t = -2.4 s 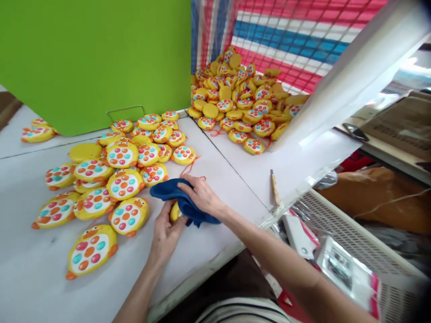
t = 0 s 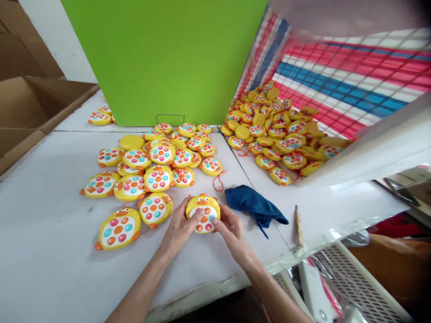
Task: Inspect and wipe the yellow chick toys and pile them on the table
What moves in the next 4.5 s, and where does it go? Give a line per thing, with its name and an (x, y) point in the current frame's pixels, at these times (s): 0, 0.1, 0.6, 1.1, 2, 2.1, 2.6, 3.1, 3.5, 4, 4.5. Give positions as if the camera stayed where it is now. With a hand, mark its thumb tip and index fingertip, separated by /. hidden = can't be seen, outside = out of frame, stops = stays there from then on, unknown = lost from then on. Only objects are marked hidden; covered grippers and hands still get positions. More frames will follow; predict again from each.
yellow chick toy: (203, 214) (204, 214) (205, 208) (204, 209) (84, 185) (57, 197) (57, 203) (59, 202) (61, 202) (60, 202) (177, 207)
left hand: (205, 207)/(203, 203) (202, 205)/(202, 201) (207, 215)/(198, 192) (205, 215)/(196, 189) (91, 194)/(66, 179) (69, 200)/(36, 190) (62, 205)/(42, 198) (64, 207)/(37, 197) (64, 206)/(38, 197) (62, 205)/(44, 198) (171, 214)/(159, 191)
right hand: (213, 217)/(209, 205) (213, 216)/(210, 205) (213, 212)/(211, 203) (214, 213)/(212, 201) (210, 218)/(209, 209) (208, 220)/(208, 210) (205, 225)/(208, 214) (204, 225)/(207, 215) (202, 226)/(206, 216) (202, 226)/(206, 216) (219, 201)/(208, 199)

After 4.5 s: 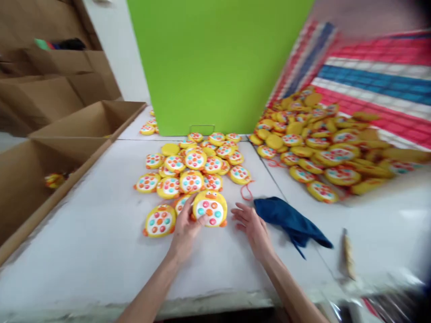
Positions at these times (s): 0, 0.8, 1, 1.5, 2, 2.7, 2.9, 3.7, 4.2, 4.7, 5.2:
yellow chick toy: (209, 209) (236, 221) (234, 229) (234, 227) (232, 224) (221, 213) (223, 213) (222, 216) stops
wooden-handled craft knife: (348, 255) (348, 255) (348, 255) (345, 244) (278, 219) (247, 200) (243, 201) (249, 212) stops
left hand: (205, 214)/(194, 193) (235, 225)/(229, 206) (233, 220)/(230, 211) (232, 221)/(228, 213) (233, 218)/(227, 210) (222, 206)/(215, 201) (222, 207)/(216, 201) (223, 208)/(216, 203) stops
right hand: (249, 209)/(236, 207) (242, 214)/(235, 207) (260, 219)/(255, 210) (344, 245)/(347, 242) (279, 224)/(270, 219) (236, 194)/(228, 190) (235, 199)/(229, 193) (233, 205)/(234, 210) stops

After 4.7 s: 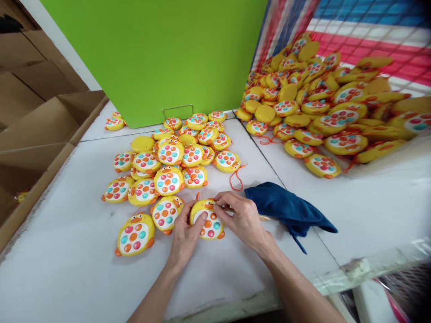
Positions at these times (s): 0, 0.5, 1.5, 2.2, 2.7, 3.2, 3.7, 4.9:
yellow chick toy: (207, 220) (208, 220) (208, 222) (209, 222) (210, 224) (209, 223) (209, 223) (211, 229)
wooden-handled craft knife: (237, 211) (239, 211) (241, 210) (242, 211) (244, 210) (243, 211) (245, 211) (374, 246)
left hand: (206, 211)/(201, 203) (207, 212)/(202, 203) (208, 213)/(202, 203) (209, 214)/(203, 204) (210, 215)/(203, 205) (209, 214)/(203, 205) (209, 214)/(203, 204) (209, 221)/(206, 211)
right hand: (217, 205)/(218, 210) (217, 205)/(220, 212) (218, 207)/(219, 214) (220, 208)/(220, 214) (221, 207)/(217, 210) (220, 208)/(216, 211) (219, 208)/(215, 211) (230, 233)/(223, 213)

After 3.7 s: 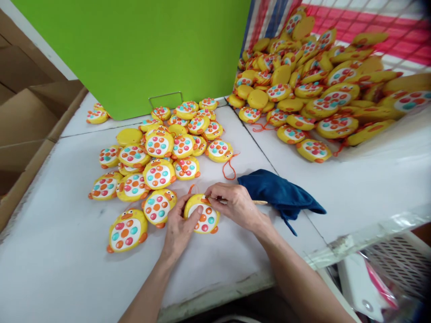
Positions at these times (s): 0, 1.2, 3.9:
wooden-handled craft knife: (236, 200) (334, 202) (334, 202)
right hand: (211, 199)/(207, 202) (222, 223)/(216, 204) unknown

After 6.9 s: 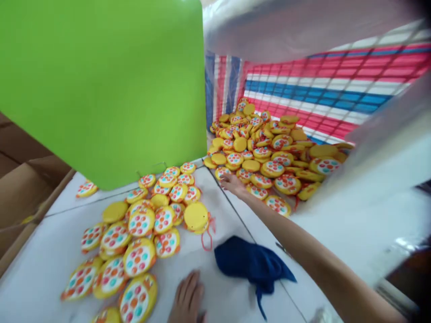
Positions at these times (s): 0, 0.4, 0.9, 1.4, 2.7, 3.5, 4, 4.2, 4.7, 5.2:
yellow chick toy: (196, 216) (193, 273) (202, 282) (188, 311) (155, 298) (145, 305) (153, 299) (160, 301) (169, 312) outside
wooden-handled craft knife: (288, 254) (288, 254) (288, 254) (288, 254) (288, 254) (288, 254) (301, 267) (304, 268) outside outside
right hand: (221, 183)/(217, 178) (187, 275)/(186, 247) (199, 293)/(194, 289) outside/(184, 305) unknown

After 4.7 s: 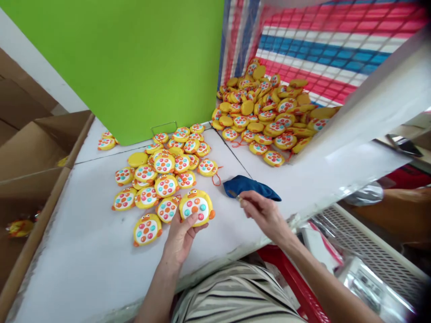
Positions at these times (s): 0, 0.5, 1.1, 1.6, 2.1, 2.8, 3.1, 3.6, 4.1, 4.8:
yellow chick toy: (196, 208) (204, 210) (214, 199) (216, 195) (217, 190) (216, 189) (215, 190) (215, 192) (217, 192) (218, 193)
wooden-handled craft knife: (253, 205) (249, 214) (258, 205) (259, 201) (257, 196) (255, 195) (254, 196) (254, 196) (254, 196) (265, 193)
left hand: (199, 211)/(190, 197) (206, 212)/(194, 200) (223, 203)/(204, 188) (224, 198)/(205, 185) (225, 191)/(205, 180) (224, 190)/(206, 181) (223, 192)/(206, 183) (222, 192)/(205, 183) (224, 193)/(206, 184) (220, 192)/(212, 187)
right hand: (245, 200)/(240, 198) (234, 212)/(233, 216) (241, 202)/(244, 208) (242, 197)/(244, 202) (241, 194)/(242, 197) (239, 191)/(242, 195) (238, 193)/(241, 197) (238, 194)/(241, 197) (238, 193)/(241, 196) (252, 185)/(252, 187)

